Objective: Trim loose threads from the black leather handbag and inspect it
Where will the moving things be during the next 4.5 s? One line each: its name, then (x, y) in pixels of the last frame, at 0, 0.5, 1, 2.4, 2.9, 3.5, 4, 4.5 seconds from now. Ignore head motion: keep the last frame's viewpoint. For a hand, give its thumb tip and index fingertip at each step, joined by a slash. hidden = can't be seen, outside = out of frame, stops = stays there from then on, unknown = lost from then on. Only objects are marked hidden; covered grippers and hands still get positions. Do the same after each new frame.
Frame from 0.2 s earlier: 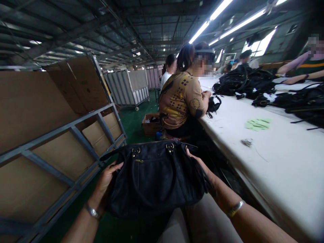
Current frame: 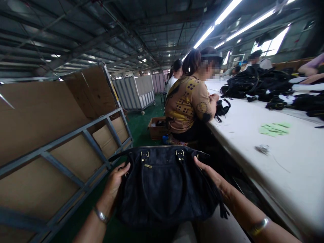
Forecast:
black leather handbag: (165, 187) (168, 196) (175, 201) (175, 203) (173, 201) (172, 200) (171, 199) (176, 194)
right hand: (192, 159)/(183, 169) (198, 164)/(196, 166) (200, 165)/(202, 163) (187, 179)/(186, 179) (229, 175)/(228, 180) (230, 189)/(228, 180) (209, 183)/(204, 185) (173, 204)/(164, 177)

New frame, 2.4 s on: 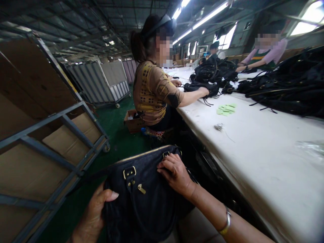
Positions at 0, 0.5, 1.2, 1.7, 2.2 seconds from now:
black leather handbag: (147, 197) (147, 195) (146, 193) (146, 191) (149, 187)
left hand: (118, 189)/(120, 170) (116, 193)/(115, 176) unknown
right hand: (159, 169)/(158, 169) (195, 155)/(195, 159) (197, 167)/(196, 159) (180, 166)/(177, 169) (142, 202)/(129, 176)

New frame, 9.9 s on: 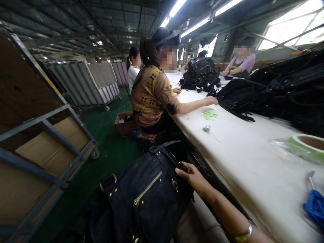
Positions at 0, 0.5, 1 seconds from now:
right hand: (174, 170)/(174, 172) (168, 157)/(170, 162) (164, 156)/(170, 160)

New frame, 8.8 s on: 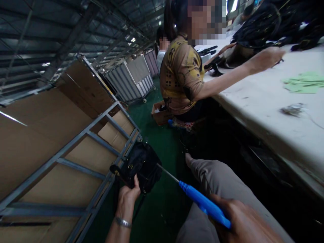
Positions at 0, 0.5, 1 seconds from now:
black leather handbag: (141, 167) (150, 173) (152, 174)
left hand: (132, 180)/(132, 173) (142, 184)/(142, 176) (141, 187)/(141, 177)

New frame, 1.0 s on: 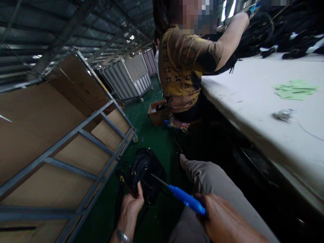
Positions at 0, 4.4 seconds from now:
black leather handbag: (146, 175) (187, 183)
left hand: (134, 188)/(134, 178) (172, 167)/(176, 165)
right hand: (208, 210)/(194, 207) (190, 216)/(198, 223)

